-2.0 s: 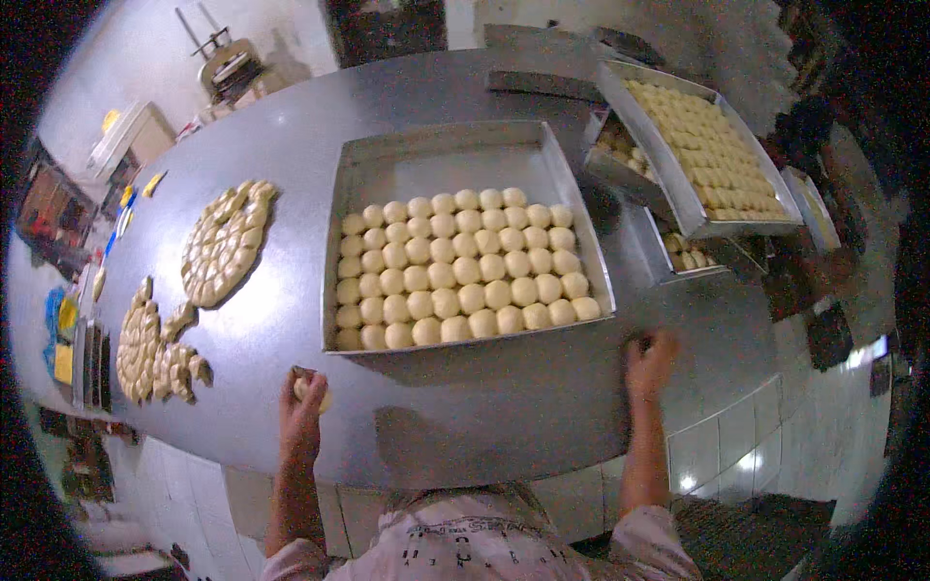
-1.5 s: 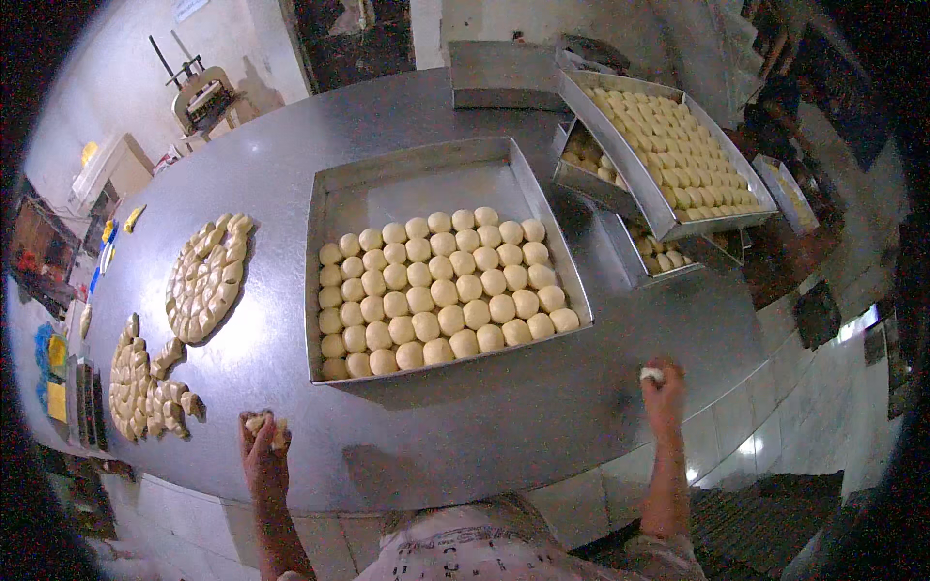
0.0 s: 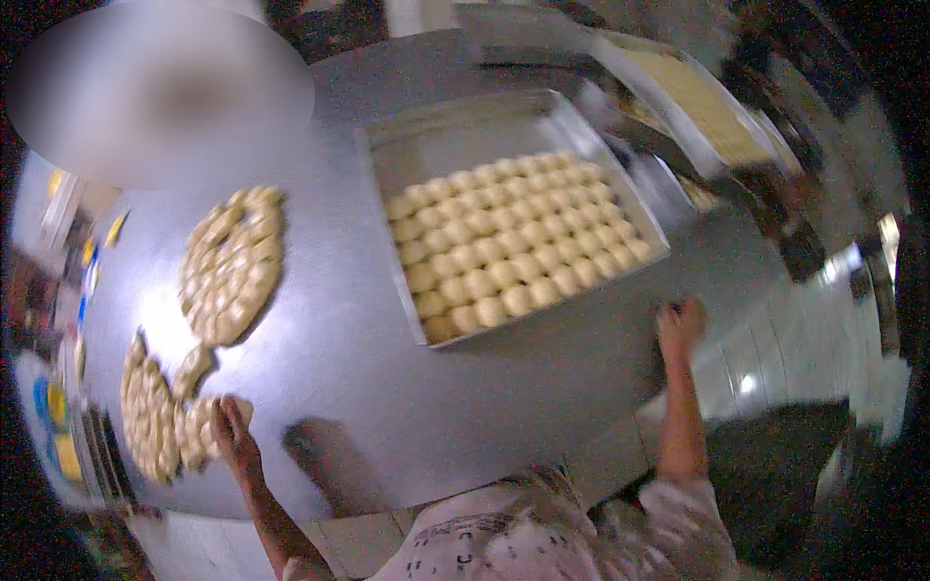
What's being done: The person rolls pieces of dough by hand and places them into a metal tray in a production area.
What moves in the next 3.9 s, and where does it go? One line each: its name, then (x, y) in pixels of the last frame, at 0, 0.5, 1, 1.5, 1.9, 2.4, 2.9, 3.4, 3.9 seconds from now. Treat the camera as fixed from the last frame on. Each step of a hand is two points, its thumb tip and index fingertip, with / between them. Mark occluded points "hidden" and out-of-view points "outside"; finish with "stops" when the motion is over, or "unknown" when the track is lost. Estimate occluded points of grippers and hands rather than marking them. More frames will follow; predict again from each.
dough ball: (677, 314) (653, 304) (696, 314) (588, 154) stops
dough ball: (237, 411) (398, 282) (474, 222) (539, 174) (572, 320) (584, 344) (591, 359) (647, 303) (596, 97)
dough ball: hidden hidden hidden hidden hidden (234, 441) (251, 434) (343, 396) (365, 404)
dough ball: hidden hidden hidden hidden hidden (223, 434) (236, 428) (337, 418) (355, 423)
left hand: (223, 406)/(224, 399) (430, 270)/(407, 280) (594, 170)/(591, 156) (554, 187)/(545, 154) (553, 318)/(553, 287) (230, 450)/(213, 454) (253, 430)/(226, 424) (338, 412)/(326, 379) (369, 420)/(352, 406)
right hand: (659, 305)/(671, 307) (646, 304)/(664, 287) (705, 308)/(707, 293) (636, 148)/(636, 137) (566, 340)/(551, 294) (580, 331)/(605, 306) (576, 360)/(590, 341) (627, 311)/(638, 299) (585, 106)/(602, 82)

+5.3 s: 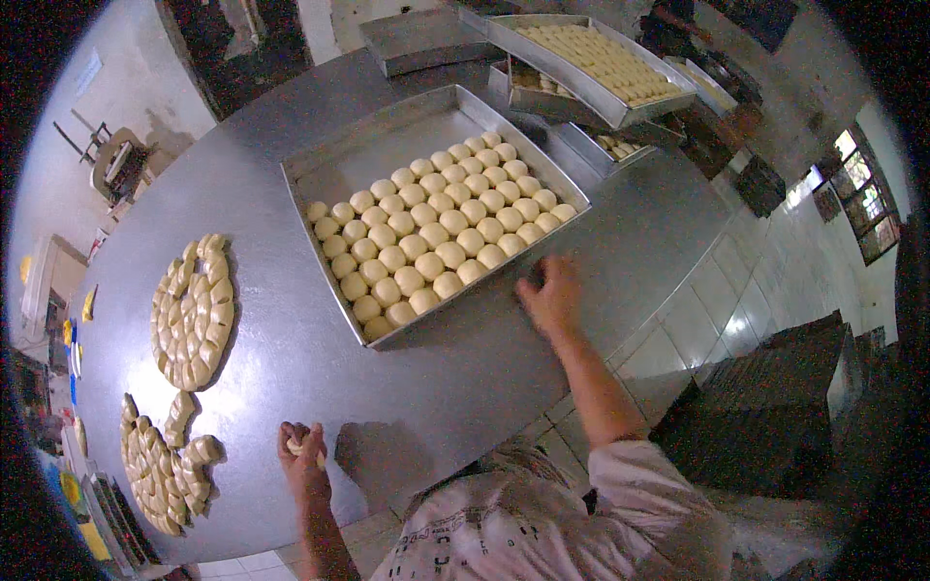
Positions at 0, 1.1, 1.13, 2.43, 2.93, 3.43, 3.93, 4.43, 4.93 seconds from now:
dough ball: hidden (460, 76) (434, 75) (321, 204) stops
dough ball: (301, 446) (319, 454) (319, 455) (523, 292) (583, 281) (477, 106) (340, 192) stops
dough ball: hidden (197, 444) (197, 444) (198, 443) (283, 388) (302, 409) (370, 400) (456, 363) (512, 336)
dough ball: hidden (181, 449) (181, 449) hidden (298, 423) (297, 433) (349, 417) (293, 448) (302, 435)
left hand: (312, 435)/(302, 440) (326, 435)/(316, 445) (328, 436)/(317, 447) (211, 440)/(199, 436) (287, 409)/(282, 387) (325, 436)/(293, 420) (379, 427)/(361, 400) (308, 436)/(301, 444) (296, 432)/(291, 426)
right hand: (525, 283)/(542, 264) (453, 80)/(456, 65) (418, 99)/(422, 87) (522, 289)/(535, 271) (562, 295)/(571, 280) (488, 115)/(483, 90) (377, 400)/(344, 366) (514, 310)/(524, 287) (516, 319)/(524, 304)

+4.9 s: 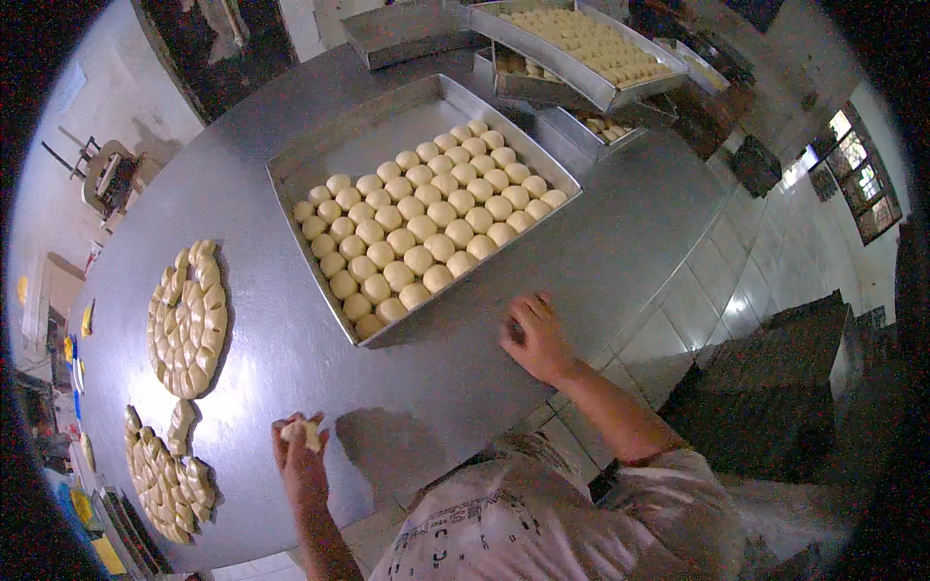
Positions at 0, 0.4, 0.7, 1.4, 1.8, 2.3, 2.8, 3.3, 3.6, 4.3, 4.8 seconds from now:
dough ball: (516, 327) (575, 280) (599, 270) (353, 172) stops
dough ball: (302, 433) (305, 422) (303, 396) (355, 396) (433, 362) (521, 320) (587, 286) (529, 157) (378, 153) (372, 160) (372, 160)
dough ball: hidden hidden hidden hidden (203, 507) (190, 483) (215, 562) (253, 429) (312, 386) (531, 321) (508, 317)
dough ball: hidden hidden hidden hidden hidden hidden (225, 579) (247, 452) (302, 409) (282, 445) (303, 429)
left hand: (297, 429)/(292, 423) (317, 403)/(304, 407) (317, 400)/(299, 390) (334, 427)/(352, 405) (227, 512)/(230, 514) (187, 472)/(180, 478) (216, 565)/(219, 566) (266, 447)/(243, 434) (324, 407)/(294, 387) (296, 433)/(283, 440) (303, 432)/(292, 421)
right hand: (520, 309)/(528, 293) (559, 279)/(566, 264) (589, 271)/(588, 255) (352, 360)/(326, 351) (546, 303)/(548, 277) (545, 264)/(556, 253) (569, 286)/(574, 273) (542, 153)/(535, 136) (383, 150)/(384, 140) (526, 299)/(531, 274) (516, 300)/(529, 288)

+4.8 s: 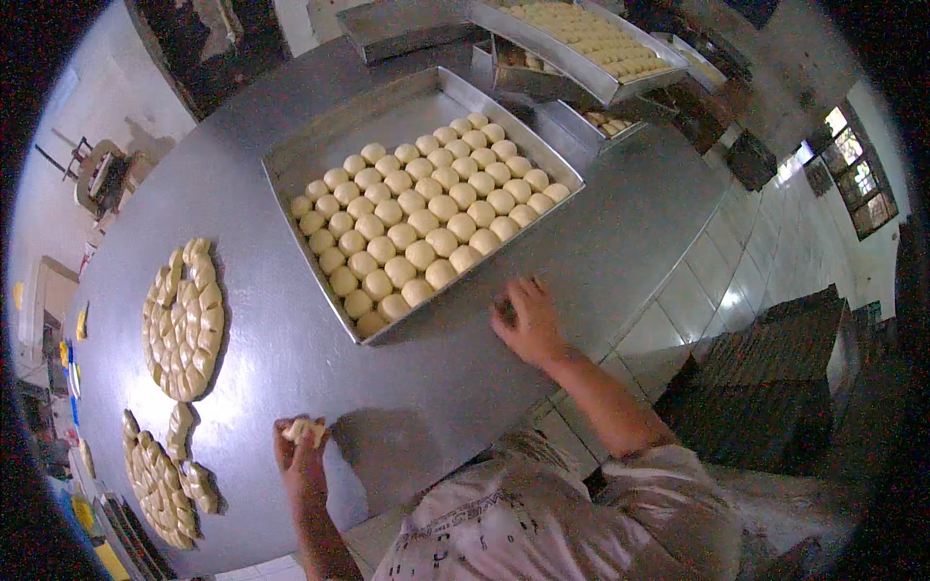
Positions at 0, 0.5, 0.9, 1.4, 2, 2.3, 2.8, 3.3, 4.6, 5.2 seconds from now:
dough ball: (509, 312) (592, 245) (545, 139) (391, 142) stops
dough ball: (304, 431) (301, 413) (318, 444) (385, 374) (541, 310) (550, 256) (569, 287) (557, 139) (411, 133) (411, 133)
dough ball: hidden hidden hidden hidden (205, 481) (186, 459) (286, 451) (321, 483) (538, 341) (570, 302)
dough ball: hidden hidden hidden hidden hidden hidden (271, 452) (306, 475) (287, 447) (317, 401)
dough ball: hidden hidden hidden hidden hidden hidden (257, 453) (290, 470) (265, 458) (290, 404)
dough piece: hidden hidden hidden hidden hidden hidden (301, 449) (343, 395) stops
left hand: (305, 434)/(292, 424) (329, 393)/(313, 399) (332, 411)/(318, 426) (385, 404)/(381, 386) (211, 493)/(217, 505) (192, 459)/(183, 467) (278, 456)/(257, 442) (310, 467)/(288, 462) (289, 456)/(271, 443) (308, 409)/(287, 390)
right hand: (516, 294)/(529, 283) (567, 266)/(576, 248) (553, 140)/(549, 123) (373, 315)/(349, 299) (528, 307)/(535, 277) (534, 271)/(545, 254) (550, 282)/(556, 267) (566, 130)/(564, 113) (521, 338)/(527, 321) (566, 298)/(568, 283)

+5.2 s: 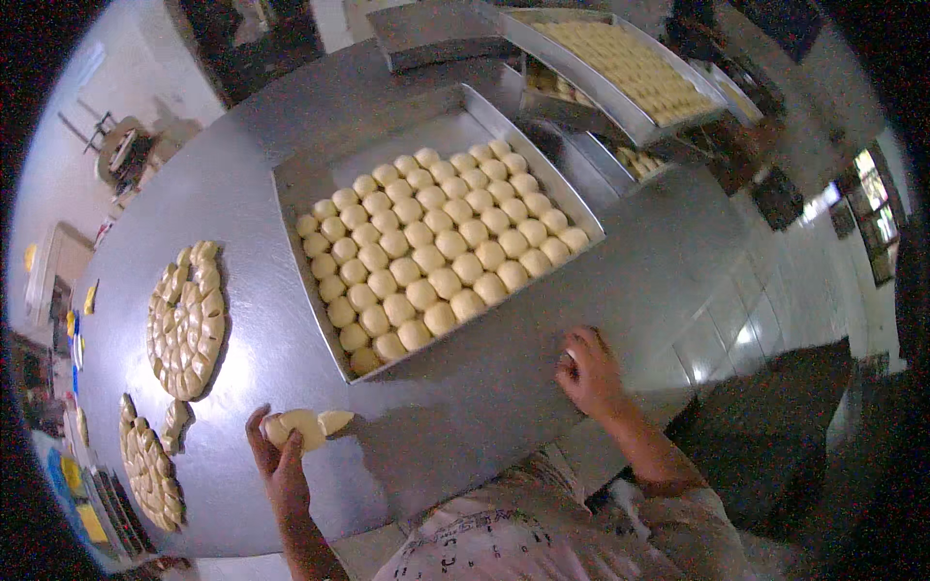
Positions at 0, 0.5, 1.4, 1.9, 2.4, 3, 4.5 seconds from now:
dough ball: (571, 353) (456, 140) (443, 149) stops
dough ball: (304, 428) (327, 440) (476, 387) (546, 355) (589, 302) (466, 139) (456, 144)
dough ball: (278, 428) (305, 457) (282, 466) (265, 461) (301, 401) (302, 460) (565, 285)
dough piece: (336, 423) (336, 423) (336, 423) (336, 423) (336, 423) (336, 423) (314, 427)
left hand: (294, 436)/(276, 414) (325, 461)/(300, 442) (297, 455)/(282, 465) (272, 458)/(267, 452) (306, 411)/(292, 401) (306, 445)/(304, 455) (323, 438)/(308, 425)
right hand: (567, 350)/(572, 335) (475, 113)/(483, 105) (503, 340)/(518, 322) (530, 342)/(543, 328) (581, 310)/(589, 292) (486, 118)/(485, 109) (550, 308)/(565, 291)

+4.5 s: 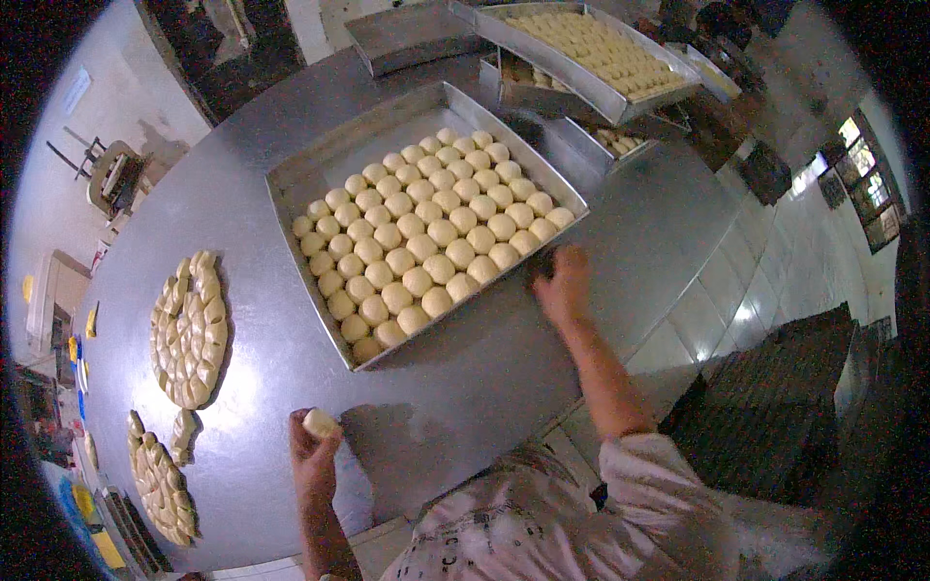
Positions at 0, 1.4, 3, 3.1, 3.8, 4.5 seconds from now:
dough ball: (552, 264) (436, 136) stops
dough piece: (320, 424) (510, 379) (505, 227) (482, 193) (278, 220) (278, 220)
short strip of cut dough: (185, 436) (185, 436) (237, 464) (246, 466) (356, 434) (324, 412)
dough ball: hidden hidden hidden hidden (434, 353) (526, 313)
left hand: (330, 435)/(314, 423) (310, 438)/(317, 425) (233, 468)/(228, 456) (241, 472)/(234, 460) (361, 441)/(342, 422) (255, 485)/(247, 483)
right hand: (541, 290)/(554, 272) (500, 386)/(486, 369) (513, 232)/(504, 206) (495, 202)/(482, 172) (440, 356)/(429, 346) (512, 304)/(525, 284)

